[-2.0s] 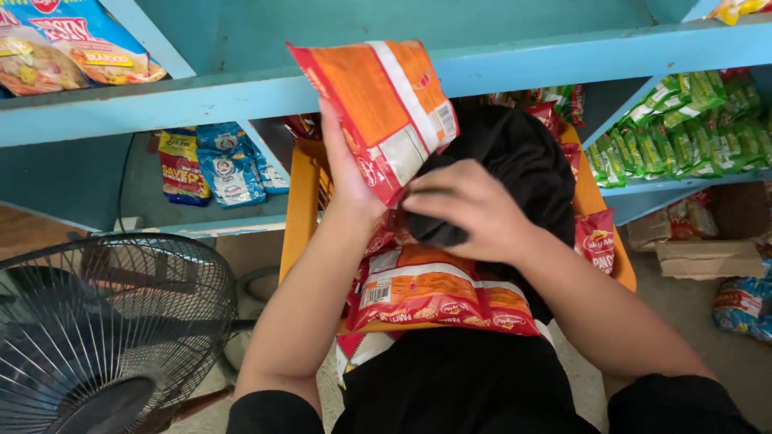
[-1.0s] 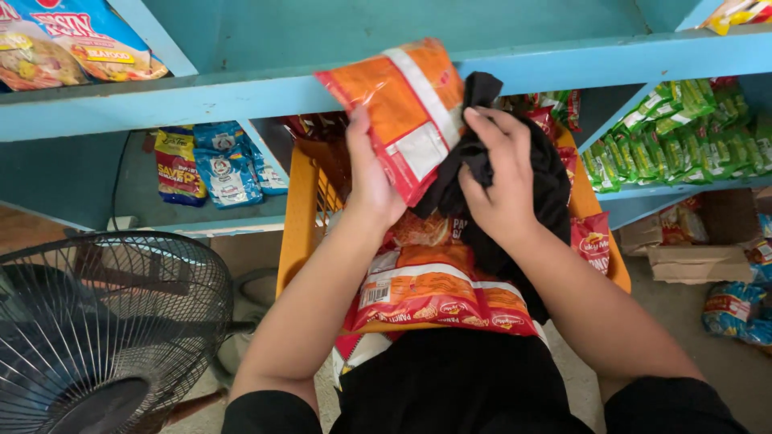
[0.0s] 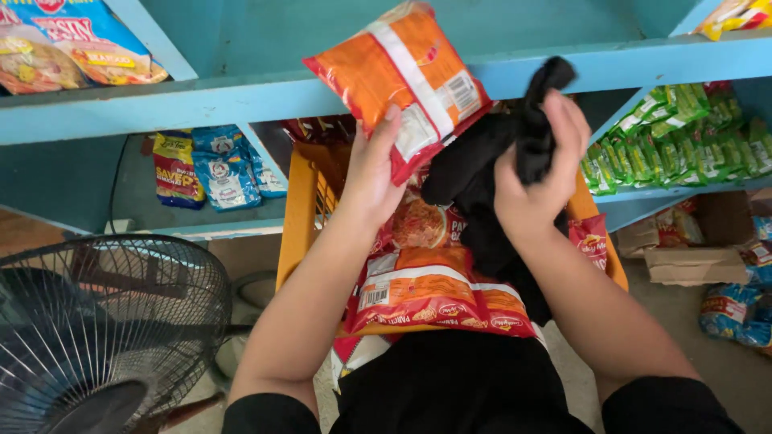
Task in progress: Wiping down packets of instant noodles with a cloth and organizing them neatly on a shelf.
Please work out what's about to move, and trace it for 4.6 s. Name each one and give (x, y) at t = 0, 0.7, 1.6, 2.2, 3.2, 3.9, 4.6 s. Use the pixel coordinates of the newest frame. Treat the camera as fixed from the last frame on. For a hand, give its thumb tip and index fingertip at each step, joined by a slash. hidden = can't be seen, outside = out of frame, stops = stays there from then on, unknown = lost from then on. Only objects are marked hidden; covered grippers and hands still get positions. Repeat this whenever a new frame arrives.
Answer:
red and orange noodle packet: (401, 87) (414, 79) (466, 82) (462, 105) (436, 141) (471, 123) (429, 137)
black cloth: (495, 187) (498, 192) (524, 181) (531, 182) (510, 192) (521, 187) (519, 183)
left hand: (394, 111)/(390, 88) (415, 132)/(401, 91) (437, 175)/(431, 101) (441, 204)/(449, 161) (416, 146)/(437, 163) (414, 148)/(440, 175) (383, 123)/(426, 142)
right hand: (512, 141)/(547, 98) (524, 138)/(550, 76) (440, 201)/(449, 140) (448, 212)/(443, 145) (466, 170)/(464, 107) (426, 205)/(424, 147) (448, 184)/(459, 109)

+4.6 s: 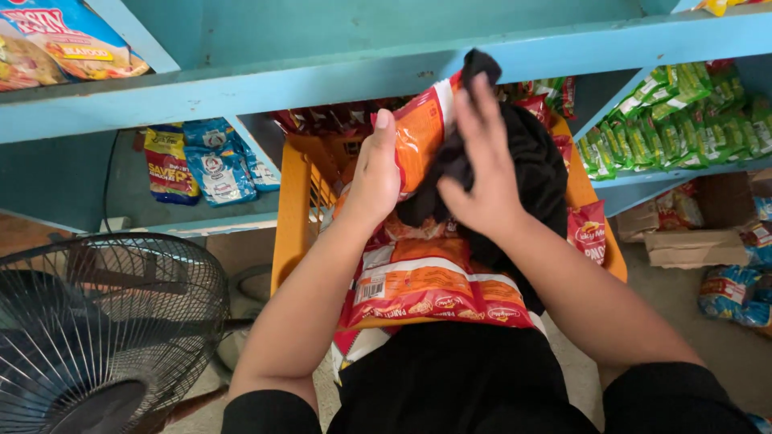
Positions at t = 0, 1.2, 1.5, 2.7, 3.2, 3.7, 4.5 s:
red and orange noodle packet: (425, 130) (378, 93) (366, 101) (329, 92) (490, 110) (452, 126) (415, 130)
black cloth: (516, 175) (509, 172) (515, 169) (501, 172) (475, 228) stops
left hand: (377, 117)/(421, 136) (307, 100)/(342, 86) (293, 104)/(324, 88) (287, 147)/(309, 111) (437, 149)/(421, 120) (412, 140)/(399, 105) (360, 97)/(363, 94)
right hand: (445, 177)/(454, 101) (393, 234)/(381, 181) (415, 195)/(411, 133) (419, 231)/(401, 148) (502, 148)/(483, 114) (489, 149)/(481, 116) (446, 165)/(449, 132)

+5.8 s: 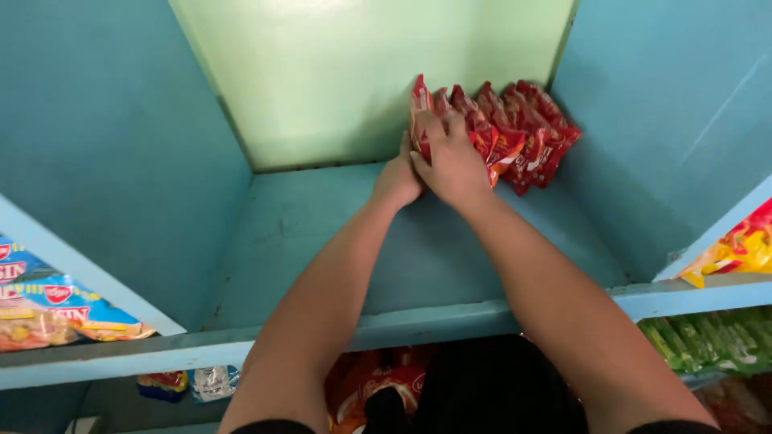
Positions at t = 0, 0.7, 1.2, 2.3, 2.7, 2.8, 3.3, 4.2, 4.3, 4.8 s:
red and orange noodle packet: (422, 111) (413, 133) hidden hidden hidden hidden hidden hidden hidden hidden
red and orange noodle packet: hidden hidden hidden (354, 408) (354, 408) (354, 408) (354, 408) (354, 408) (354, 408) (369, 417)
black cloth: (489, 386) (489, 386) (489, 386) outside (480, 411) (482, 416) (482, 404) (489, 416) stops
left hand: (428, 173)/(407, 136) (422, 195)/(401, 147) (385, 276)/(369, 309) outside outside outside outside outside outside (366, 393)/(357, 381)
right hand: (414, 161)/(424, 121) (428, 175)/(419, 142) (418, 300)/(414, 296) (450, 399)/(445, 370) (423, 385)/(416, 355) (424, 389)/(419, 359) (430, 388)/(422, 356) (430, 395)/(423, 364) (432, 391)/(426, 361) (438, 370)/(443, 354)

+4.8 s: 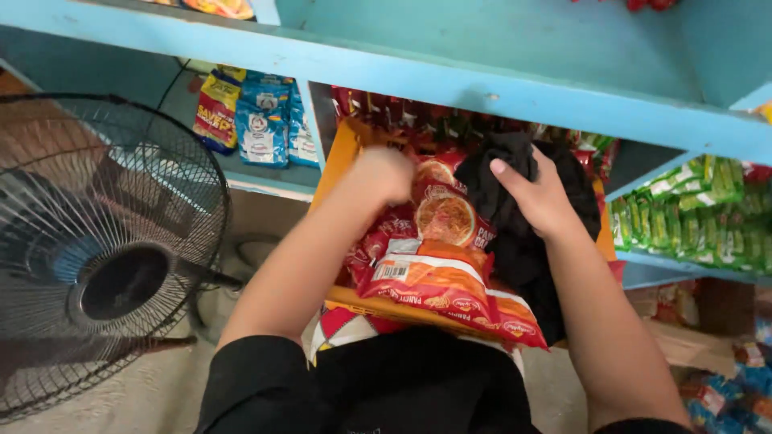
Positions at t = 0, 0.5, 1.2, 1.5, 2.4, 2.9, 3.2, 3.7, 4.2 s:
red and orange noodle packet: (404, 199) (499, 131) (491, 149) (526, 129) (478, 149) (480, 157) (470, 138) (484, 142) (484, 143)
black cloth: (525, 211) (538, 214) (545, 213) (542, 217) (534, 223) (536, 223) (534, 211) (529, 206) (530, 215)
left hand: (407, 180)/(398, 172) (482, 160)/(495, 119) (476, 161)/(476, 185) (453, 146)/(472, 173) (442, 133)/(485, 137) (438, 149)/(469, 170) (446, 139)/(482, 142) (455, 139)/(481, 169) (459, 141)/(487, 146)
right hand: (494, 161)/(500, 154) (516, 176)/(556, 150) (505, 168)/(522, 127) (465, 199)/(483, 137) (493, 177)/(518, 124) (499, 177)/(505, 149) (470, 196)/(485, 132) (491, 181)/(507, 126) (478, 193)/(503, 130)

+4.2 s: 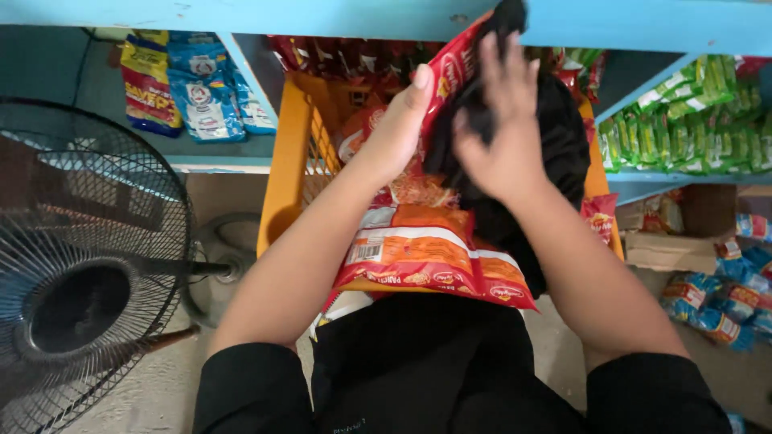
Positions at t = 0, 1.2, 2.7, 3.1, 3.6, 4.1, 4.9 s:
red and orange noodle packet: (451, 70) (442, 72) (467, 53) (455, 47) (446, 69) (444, 61) (451, 62)
black cloth: (513, 151) (523, 148) (528, 135) (527, 136) (516, 146) (516, 140) (504, 150)
left hand: (419, 73)/(456, 72) (415, 74)/(439, 48) (423, 75)/(434, 70) (395, 73)/(434, 71) (407, 71)/(444, 78) (409, 68)/(443, 61) (415, 71)/(456, 51)
right hand: (451, 133)/(471, 49) (453, 128)/(475, 53) (428, 156)/(443, 62) (421, 165)/(424, 75) (463, 122)/(465, 72) (445, 143)/(463, 45) (458, 122)/(473, 40)

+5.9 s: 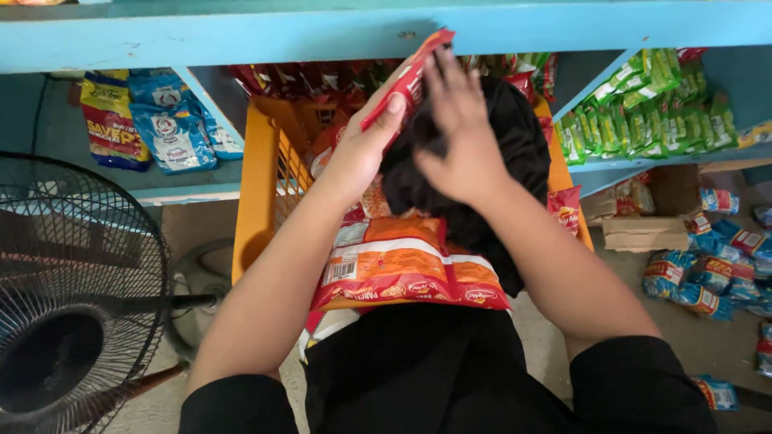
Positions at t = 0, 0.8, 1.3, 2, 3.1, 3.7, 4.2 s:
red and orange noodle packet: (408, 84) (409, 77) (407, 94) (415, 65) (399, 78) (402, 69) (375, 60)
black cloth: (482, 157) (479, 158) (481, 156) (485, 145) stops
left hand: (398, 100)/(410, 65) (390, 94)/(410, 59) (373, 95)/(413, 82) (346, 86)/(402, 81) (378, 91)/(418, 64) (338, 76)/(388, 84) (300, 74)/(353, 68)
right hand: (412, 154)/(426, 65) (409, 150)/(422, 60) (409, 160)/(432, 56) (399, 178)/(381, 89) (402, 143)/(414, 66) (372, 198)/(361, 120) (389, 198)/(362, 115)

